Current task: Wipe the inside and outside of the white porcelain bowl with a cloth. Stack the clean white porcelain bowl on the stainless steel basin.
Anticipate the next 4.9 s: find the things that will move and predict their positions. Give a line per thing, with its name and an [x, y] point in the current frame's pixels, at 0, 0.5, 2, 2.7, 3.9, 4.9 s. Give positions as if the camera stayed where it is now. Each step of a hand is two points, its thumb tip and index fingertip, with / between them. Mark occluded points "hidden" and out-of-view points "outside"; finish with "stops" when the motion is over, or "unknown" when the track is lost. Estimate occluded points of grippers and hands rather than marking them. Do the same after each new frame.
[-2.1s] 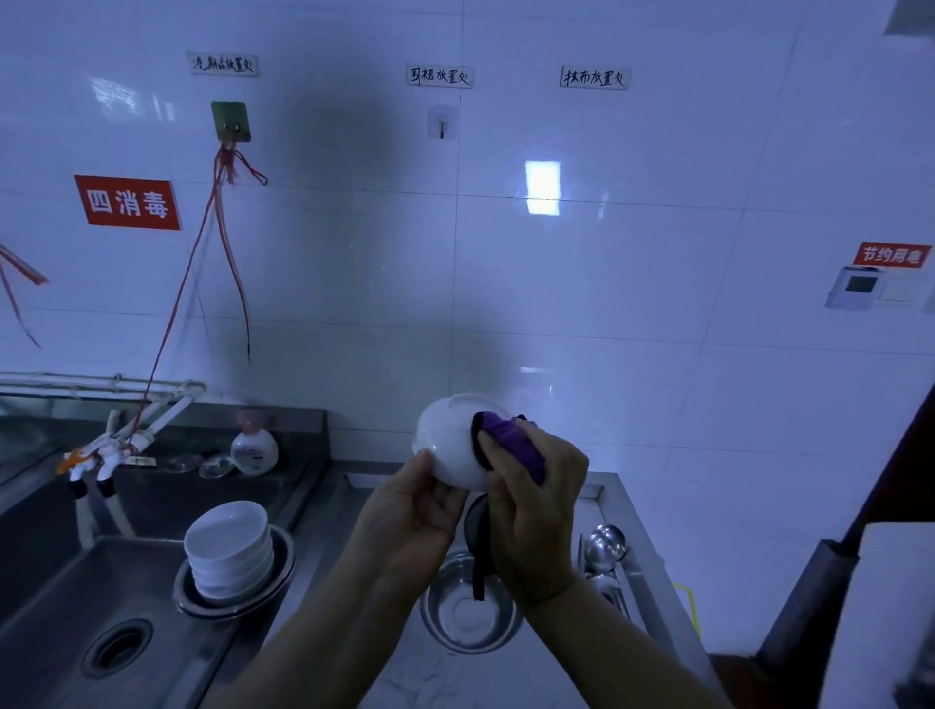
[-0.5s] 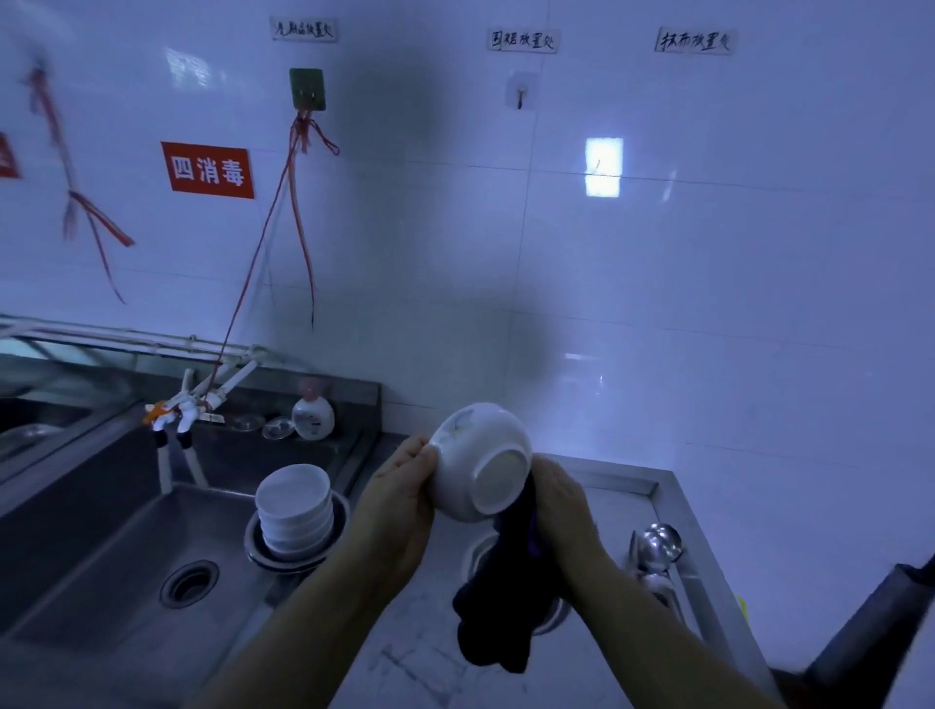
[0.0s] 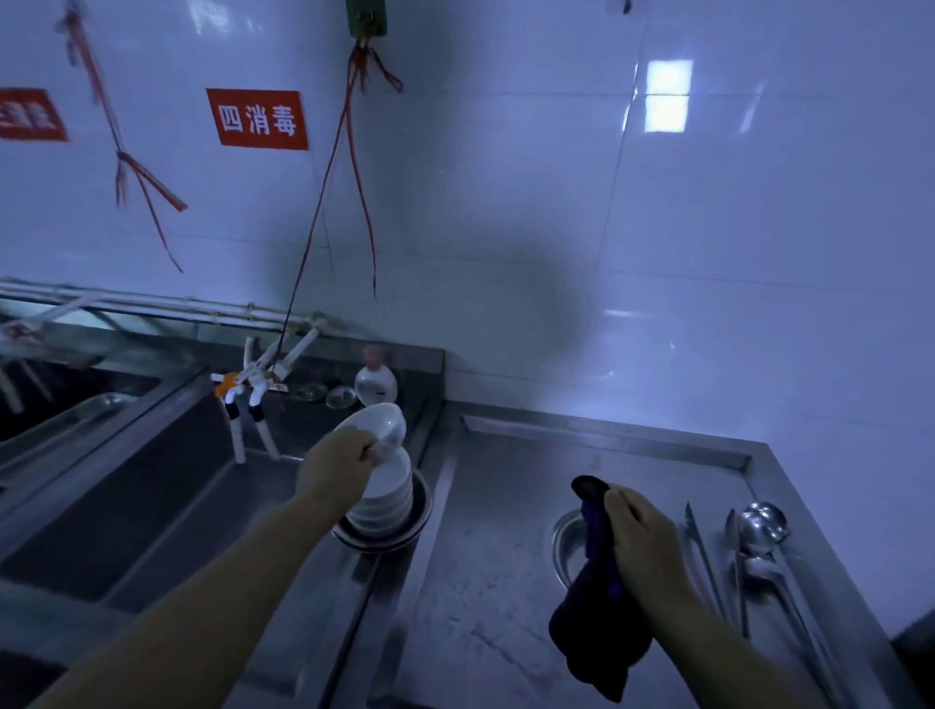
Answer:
white porcelain bowl: [373, 433] [374, 451] [369, 460] stops
purple cloth: [599, 599] [588, 603] [507, 556] [533, 592] [533, 669] [463, 571]
left hand: [373, 440]/[365, 465] [351, 512]/[359, 503] [489, 503]/[507, 485] [501, 578]/[516, 522] outside [347, 672]/[342, 677]
right hand: [609, 493]/[590, 505] [600, 513]/[582, 515] [544, 507]/[551, 469] [545, 528]/[545, 523] [604, 657]/[576, 656] [436, 580]/[435, 543]

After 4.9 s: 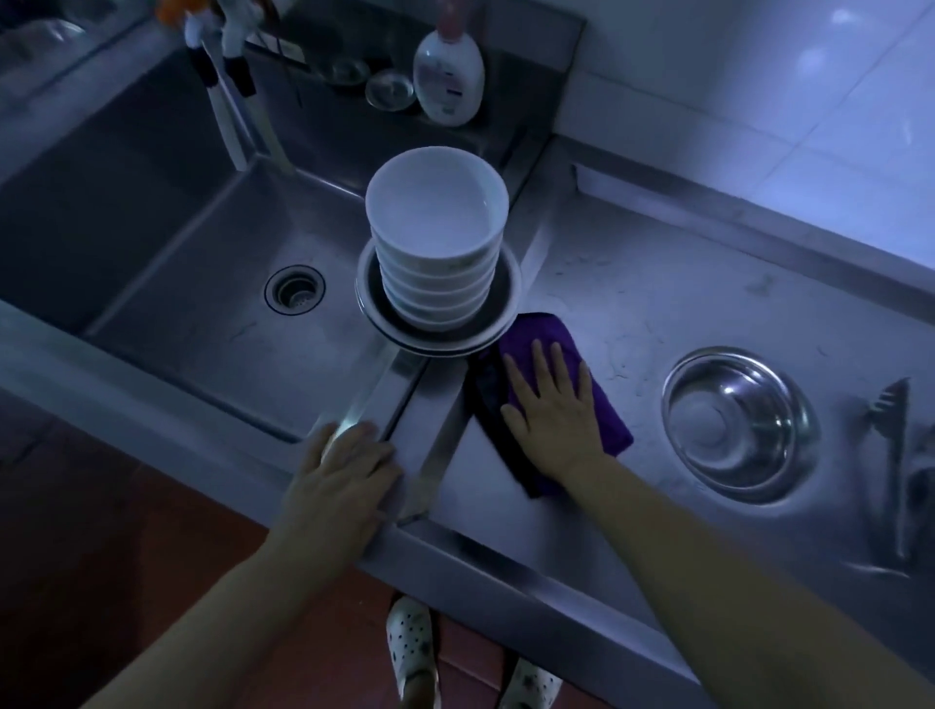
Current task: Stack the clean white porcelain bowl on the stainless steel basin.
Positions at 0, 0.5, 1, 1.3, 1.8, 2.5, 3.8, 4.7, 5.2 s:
purple cloth: [545, 402] [482, 485] [558, 341] [567, 266] [613, 213] [633, 347] [555, 500] [728, 276] [717, 262]
left hand: [376, 508]/[369, 494] [376, 471]/[388, 466] [485, 475]/[491, 436] [535, 452]/[525, 385] [549, 394]/[554, 326] [535, 428]/[539, 362] [462, 501]/[479, 432] [620, 361]/[629, 304] [613, 362]/[623, 308]
right hand: [505, 404]/[512, 355] [443, 521]/[439, 465] [494, 360]/[498, 306] [523, 287]/[530, 237] [578, 229]/[578, 187] [589, 362]/[589, 316] [492, 523]/[489, 457] [678, 284]/[689, 244] [665, 263]/[686, 229]

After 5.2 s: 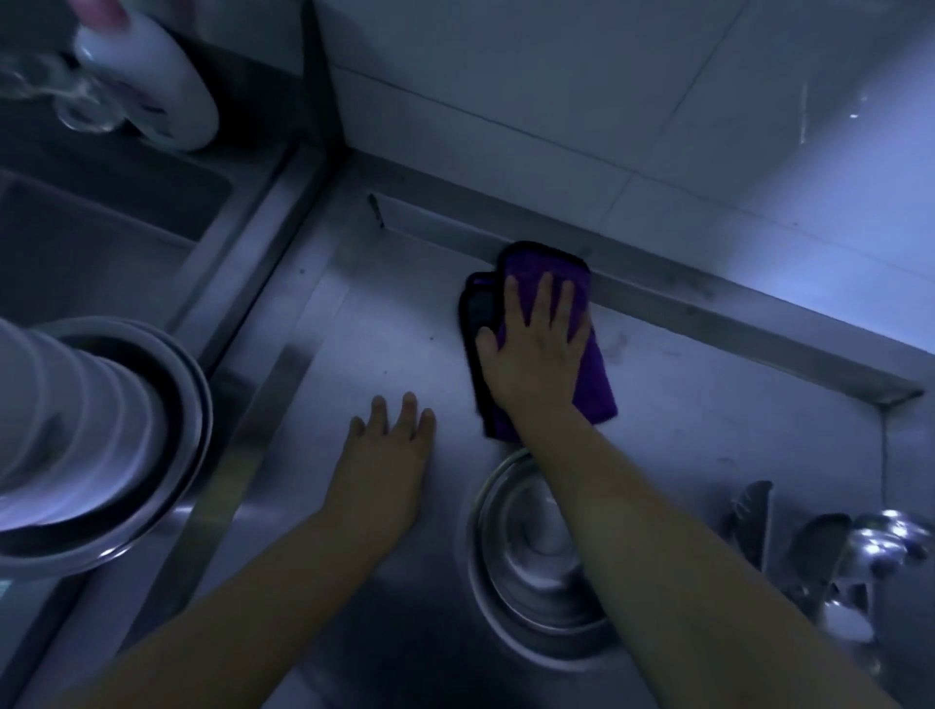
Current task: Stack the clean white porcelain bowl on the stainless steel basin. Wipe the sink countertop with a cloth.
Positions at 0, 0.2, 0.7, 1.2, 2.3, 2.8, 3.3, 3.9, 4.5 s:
white porcelain bowl: [15, 402] [15, 402] [15, 402] [15, 402] [15, 402] [15, 402] [15, 402] [15, 402] outside
purple cloth: [538, 339] [432, 296] [513, 330] [643, 406] [323, 600] [323, 652] [452, 699] outside outside
steel basin with stacked white bowls: [91, 439] [91, 439] [91, 439] [91, 439] [91, 439] [91, 439] [91, 439] [91, 439] [86, 472]
left hand: [410, 480]/[427, 399] [414, 482]/[426, 398] [414, 483]/[429, 402] [415, 490]/[429, 408] outside outside outside outside outside
right hand: [487, 330]/[517, 279] [384, 299]/[387, 247] [478, 332]/[490, 275] [624, 411]/[656, 361] outside outside outside [167, 525]/[197, 464] [138, 455]/[165, 453]

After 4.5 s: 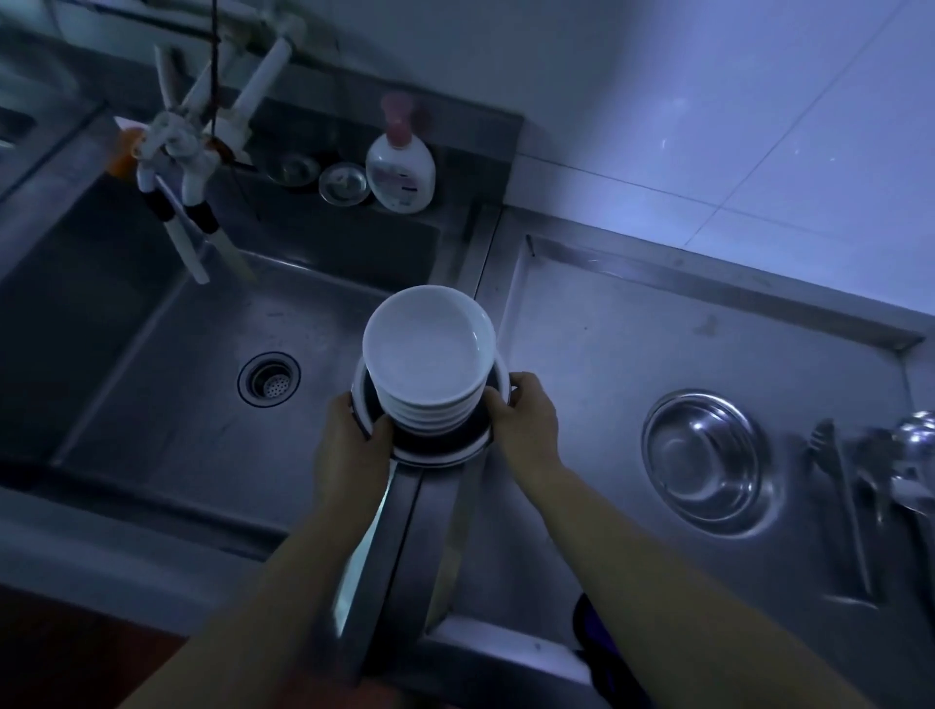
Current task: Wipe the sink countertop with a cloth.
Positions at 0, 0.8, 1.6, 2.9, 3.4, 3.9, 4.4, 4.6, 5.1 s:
white porcelain bowl: [428, 346] [558, 307] [587, 241] [590, 232] stops
purple cloth: [603, 651] [603, 651] hidden [571, 609] [570, 465] [502, 573] [680, 580] [682, 552] [667, 531]
steel basin with stacked white bowls: [431, 412] [538, 370] [567, 303] [566, 287] stops
left hand: [384, 420]/[374, 416] [496, 368]/[486, 362] [532, 290]/[526, 284] [523, 489]/[528, 451] [484, 483]/[487, 447] [524, 520]/[521, 482] [669, 568]/[663, 521] [680, 519]/[681, 479] [685, 494]/[671, 453]
right hand: [486, 390]/[497, 389] [593, 361]/[595, 353] [616, 296]/[616, 292] [574, 631]/[566, 564] [550, 467]/[574, 423] [520, 623]/[520, 553] [732, 617]/[742, 559] [731, 561]/[735, 516] [686, 496]/[679, 493]

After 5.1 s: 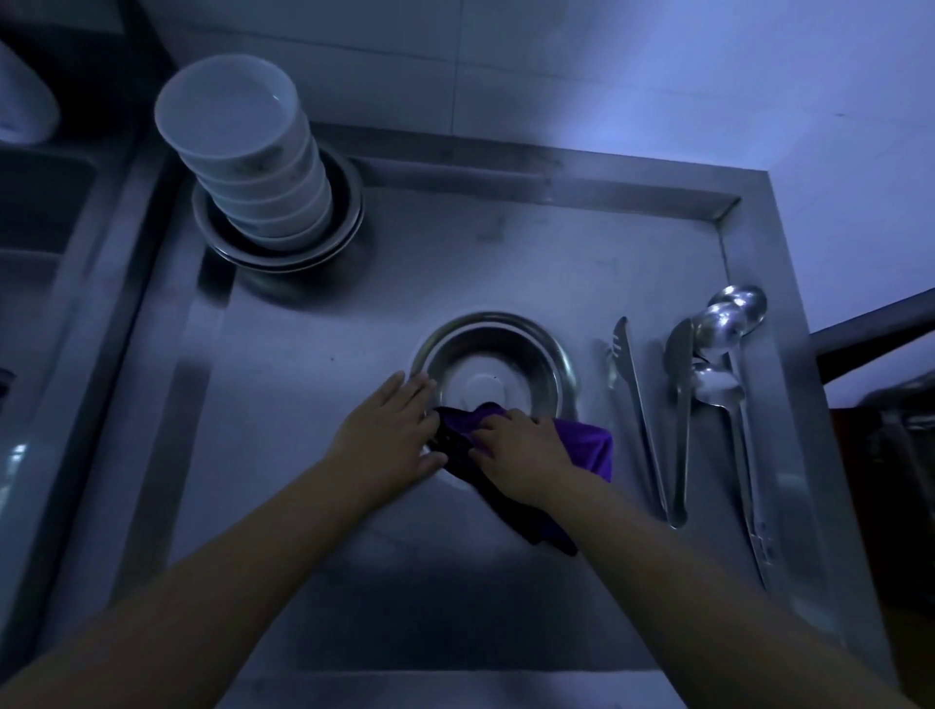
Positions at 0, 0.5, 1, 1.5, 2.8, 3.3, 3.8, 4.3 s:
purple cloth: [529, 465] [519, 410] [515, 457] [537, 358] [500, 344] [543, 449] [427, 547] [613, 567]
left hand: [451, 447]/[446, 396] [441, 453]/[425, 421] [424, 475]/[413, 435] [426, 468]/[420, 439] [383, 415]/[401, 370] [424, 384]/[441, 336] [384, 427]/[387, 383] [484, 488]/[488, 450]
right hand: [468, 445]/[475, 439] [480, 399]/[487, 359] [477, 422]/[471, 420] [516, 370]/[516, 367] [511, 318]/[510, 301] [545, 413]/[555, 408] [378, 599]/[379, 520] [577, 596]/[578, 519]

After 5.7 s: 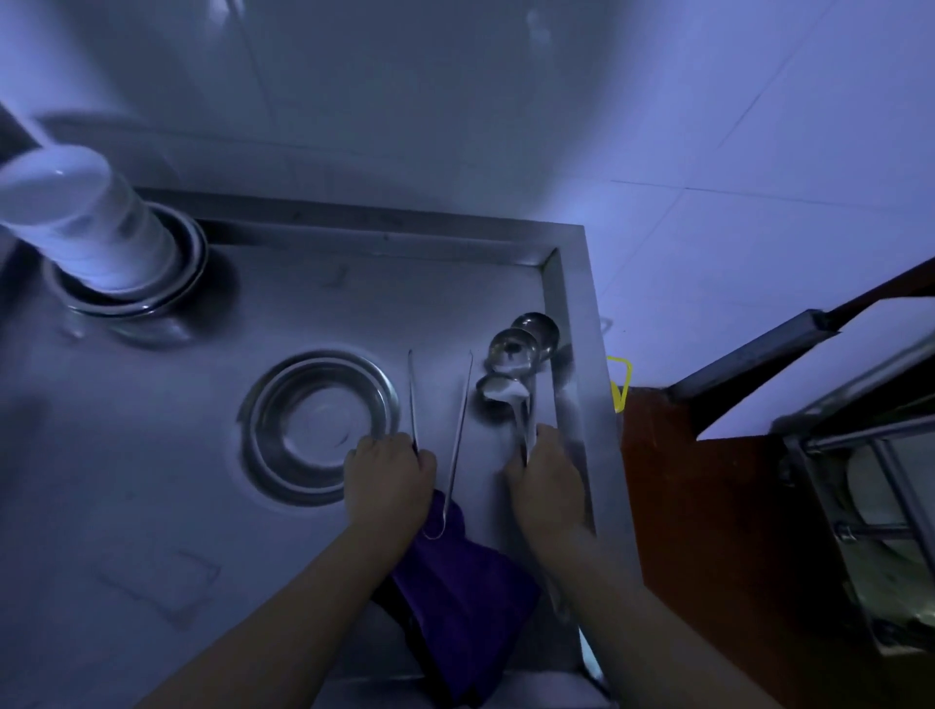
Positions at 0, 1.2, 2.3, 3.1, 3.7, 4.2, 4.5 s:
purple cloth: [456, 602] [456, 602] [458, 468] [351, 285] [500, 312] [477, 433] [416, 543]
steel tongs: [438, 443] [43, 533] [39, 525] stops
bunch of steel ladles: [519, 398] [131, 443] [148, 438] stops
left hand: [403, 453]/[407, 473] outside [365, 496]/[345, 421] [382, 494]/[397, 388] [387, 493]/[406, 388] [386, 499]/[385, 398] [277, 509]/[273, 449]
right hand: [519, 451]/[531, 443] [111, 517]/[137, 479] [405, 462]/[406, 417] [309, 287]/[301, 258] [458, 305]/[459, 271] [427, 428]/[431, 383] [355, 544]/[369, 481]

